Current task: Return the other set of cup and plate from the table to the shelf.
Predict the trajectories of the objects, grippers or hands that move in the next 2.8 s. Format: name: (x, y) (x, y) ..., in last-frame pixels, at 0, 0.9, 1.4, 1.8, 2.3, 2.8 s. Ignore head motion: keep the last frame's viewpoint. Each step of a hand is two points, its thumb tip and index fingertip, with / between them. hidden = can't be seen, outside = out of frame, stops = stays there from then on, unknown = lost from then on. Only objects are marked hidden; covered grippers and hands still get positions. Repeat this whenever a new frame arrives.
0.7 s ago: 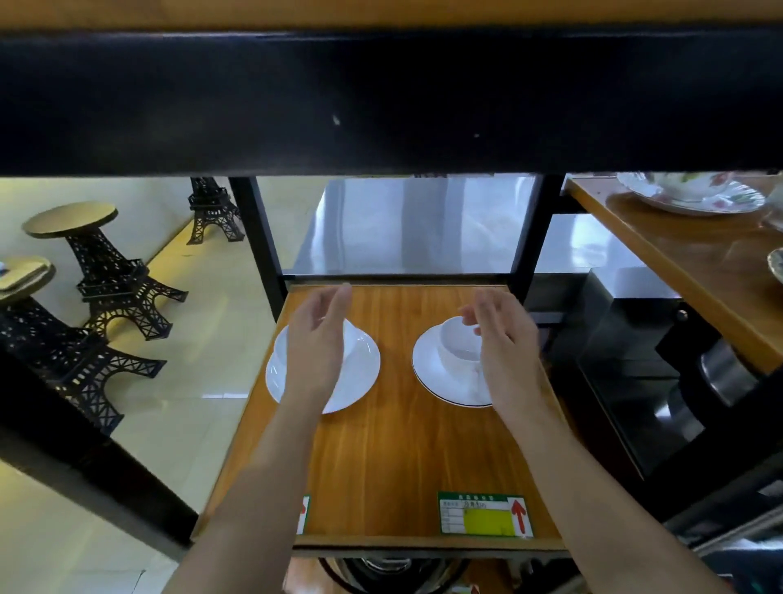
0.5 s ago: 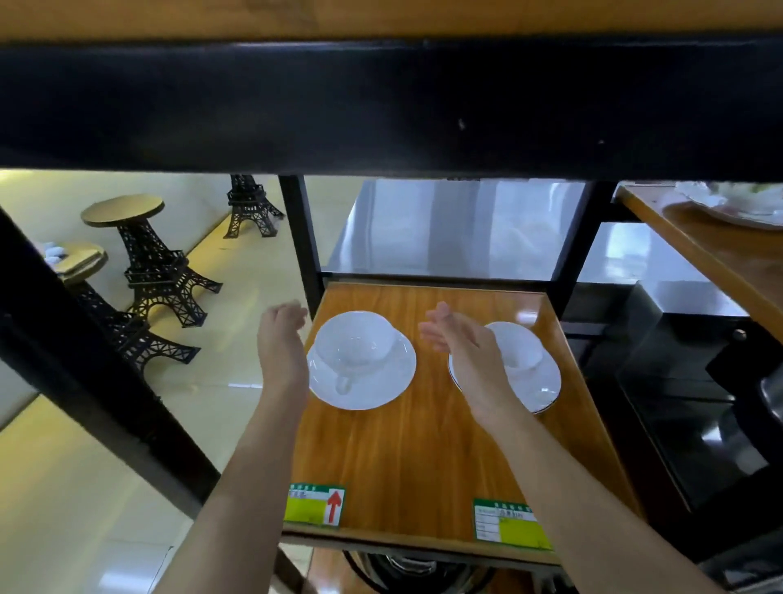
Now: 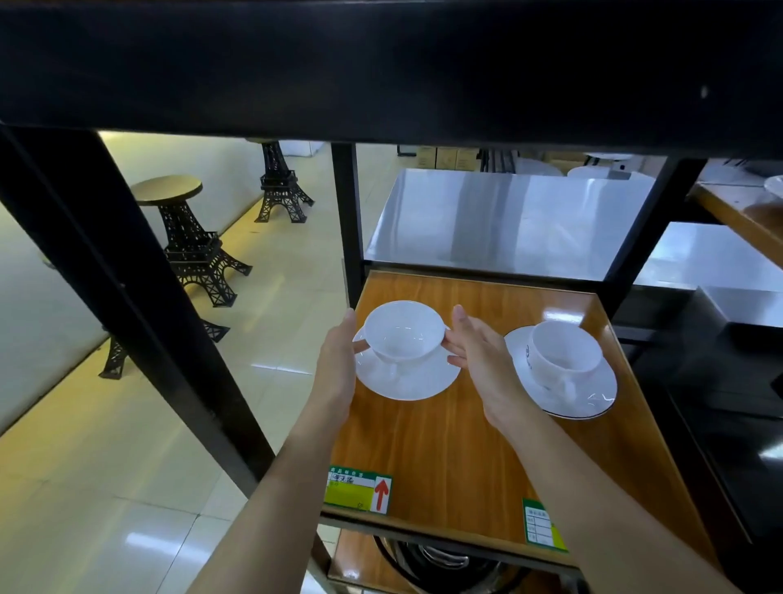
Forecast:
left hand: (349, 309)/(356, 317) (360, 358)/(354, 343) (356, 348)/(344, 341) (361, 325)/(351, 312) (503, 369)/(481, 355) (522, 375)/(496, 353)
right hand: (453, 306)/(445, 308) (445, 369)/(453, 362) (437, 366)/(453, 352) (515, 355)/(503, 356) (615, 379)/(622, 383) (599, 382)/(609, 367)

